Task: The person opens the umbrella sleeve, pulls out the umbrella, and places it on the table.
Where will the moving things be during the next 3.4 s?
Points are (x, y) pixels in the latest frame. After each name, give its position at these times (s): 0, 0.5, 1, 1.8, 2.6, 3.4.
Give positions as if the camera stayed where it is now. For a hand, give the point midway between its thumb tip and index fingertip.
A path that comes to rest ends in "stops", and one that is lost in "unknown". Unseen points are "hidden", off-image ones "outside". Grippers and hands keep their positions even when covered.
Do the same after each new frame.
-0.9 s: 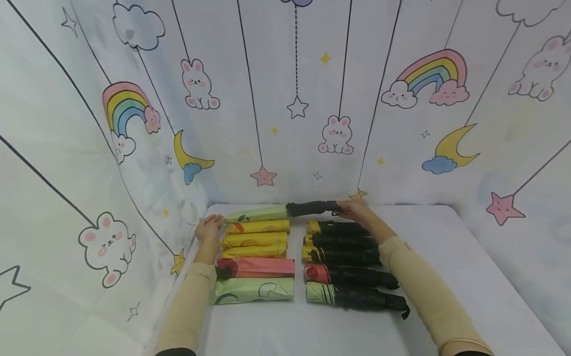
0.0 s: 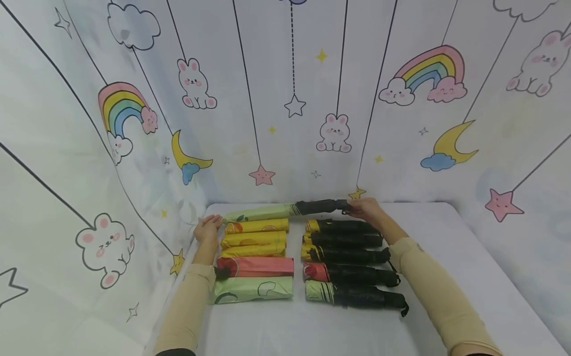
black folded umbrella with light green tip: (313, 207) (319, 207) (325, 208) (334, 212) (340, 215) (341, 217)
right hand: (349, 203) (355, 203) (362, 204) (373, 207) (378, 210) (379, 215)

